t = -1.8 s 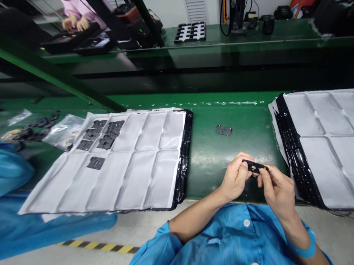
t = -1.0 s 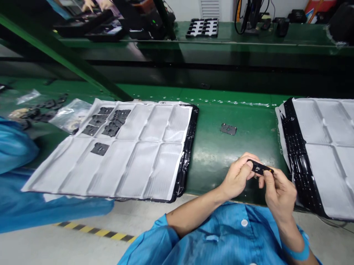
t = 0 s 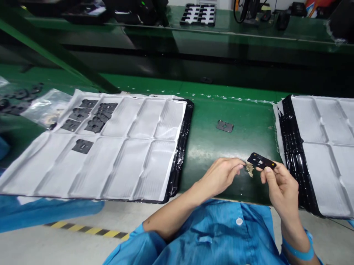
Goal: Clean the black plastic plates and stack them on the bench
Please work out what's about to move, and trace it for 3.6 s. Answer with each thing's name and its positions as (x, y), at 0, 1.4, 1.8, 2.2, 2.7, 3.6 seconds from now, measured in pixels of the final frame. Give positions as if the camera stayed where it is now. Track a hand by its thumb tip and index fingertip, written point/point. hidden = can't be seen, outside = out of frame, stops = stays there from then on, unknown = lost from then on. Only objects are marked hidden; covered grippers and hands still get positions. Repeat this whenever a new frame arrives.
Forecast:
black plastic plate: (262, 162) (258, 171) (255, 172) (251, 172) (249, 173) (248, 176)
left hand: (241, 165)/(247, 168) (252, 170)/(247, 180) (248, 170)/(242, 180) (245, 165)/(238, 180) (242, 165)/(237, 179) (242, 172)/(236, 186)
right hand: (266, 167)/(263, 168) (268, 167)/(264, 171) (265, 168)/(260, 171) (260, 168)/(257, 171) (256, 174)/(253, 173) (257, 169)/(255, 177)

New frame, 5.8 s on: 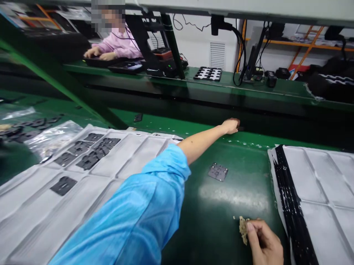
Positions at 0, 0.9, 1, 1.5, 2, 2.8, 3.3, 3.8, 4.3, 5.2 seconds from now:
black plastic plate: (238, 127) outside outside outside (233, 263) outside outside (226, 260) (222, 261) (217, 264)
left hand: (239, 131)/(239, 128) (235, 243)/(228, 258) (236, 244)/(230, 262) (237, 244)/(231, 261) (237, 237)/(232, 255) (230, 229)/(227, 247) (232, 232)/(227, 249) (235, 231)/(239, 221) (235, 226)/(239, 233) (231, 231)/(240, 234)
right hand: (249, 224)/(245, 235) (247, 239)/(240, 239) (249, 237)/(241, 239) (250, 234)/(240, 238) (250, 237)/(242, 234) (249, 247)/(242, 244) (250, 244)/(244, 244) (256, 237)/(250, 234) (252, 238)/(246, 237) (248, 243)/(242, 242)

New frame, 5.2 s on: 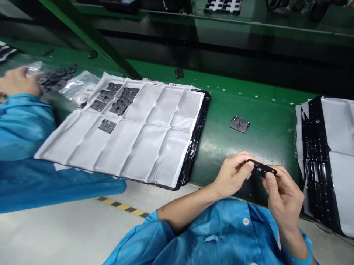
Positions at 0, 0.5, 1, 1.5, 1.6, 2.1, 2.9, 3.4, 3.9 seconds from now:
black plastic plate: (262, 169) (260, 172) (259, 173) (258, 173) (259, 175) (258, 178) (254, 171) (238, 153) (234, 123)
left hand: (257, 163)/(262, 168) (255, 164)/(261, 171) (254, 163)/(259, 171) (254, 165)/(259, 172) (254, 168)/(261, 174) (255, 173)/(262, 178) (252, 178)/(250, 167) (238, 148)/(231, 151) (238, 122)/(228, 117)
right hand: (267, 175)/(262, 174) (266, 178)/(260, 177) (266, 175)/(261, 172) (270, 173)/(261, 174) (270, 171)/(263, 176) (270, 171)/(265, 180) (259, 175)/(260, 163) (251, 169)/(251, 158) (263, 177)/(250, 165)

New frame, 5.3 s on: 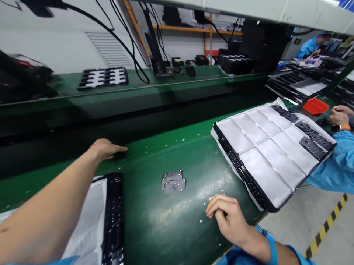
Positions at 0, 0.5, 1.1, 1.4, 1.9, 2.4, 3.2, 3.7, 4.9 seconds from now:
black plastic plate: hidden (210, 209) (194, 245) (187, 259) (187, 250) (184, 239) (185, 237) outside outside
right hand: (217, 208)/(208, 222) (211, 204)/(203, 201) (210, 219)/(205, 216) (212, 220)/(206, 216) (212, 209)/(207, 212) (211, 205)/(206, 208) (215, 211)/(208, 207) (213, 213)/(209, 214) (214, 215)/(210, 215)

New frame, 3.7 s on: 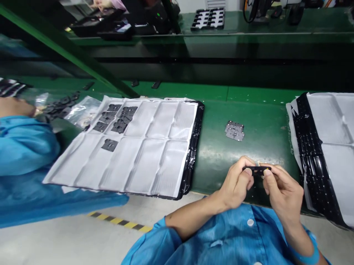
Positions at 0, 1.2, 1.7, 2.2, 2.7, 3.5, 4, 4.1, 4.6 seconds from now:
black plastic plate: (257, 171) (257, 170) (261, 167) (261, 166) (262, 165) (259, 164) stops
left hand: (251, 167)/(253, 175) (249, 167)/(255, 171) (252, 161)/(258, 168) (251, 160)/(258, 167) (252, 159)/(258, 168) (253, 157)/(256, 164) (255, 158)/(258, 163) (254, 157)/(257, 163) (254, 169)/(260, 165)
right hand: (265, 172)/(259, 169) (265, 173)/(259, 171) (269, 171)/(264, 167) (269, 169)/(265, 165) (269, 169)/(266, 166) (267, 168)/(263, 166) stops

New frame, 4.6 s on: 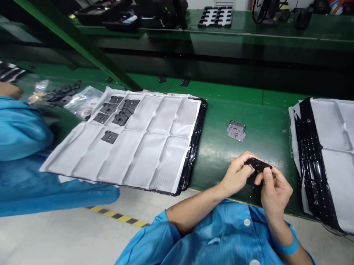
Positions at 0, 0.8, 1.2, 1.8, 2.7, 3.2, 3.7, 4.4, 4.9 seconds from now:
black plastic plate: (258, 166) (260, 161) (259, 160) (285, 158) (264, 165) (264, 167) (264, 170) (259, 171) (261, 173)
left hand: (254, 170)/(259, 166) (258, 157)/(256, 162) (255, 160)/(258, 162) (259, 182)/(252, 157) (258, 164)/(254, 170) (258, 167)/(256, 174) (258, 171)/(258, 179) (253, 164)/(254, 170) (253, 164)/(255, 172)
right hand: (266, 168)/(262, 169) (268, 166)/(263, 164) (269, 165)/(264, 158) (291, 163)/(292, 163) (273, 164)/(272, 162) (274, 165)/(271, 164) (274, 164)/(272, 167) (268, 167)/(266, 168) (267, 168)/(266, 169)

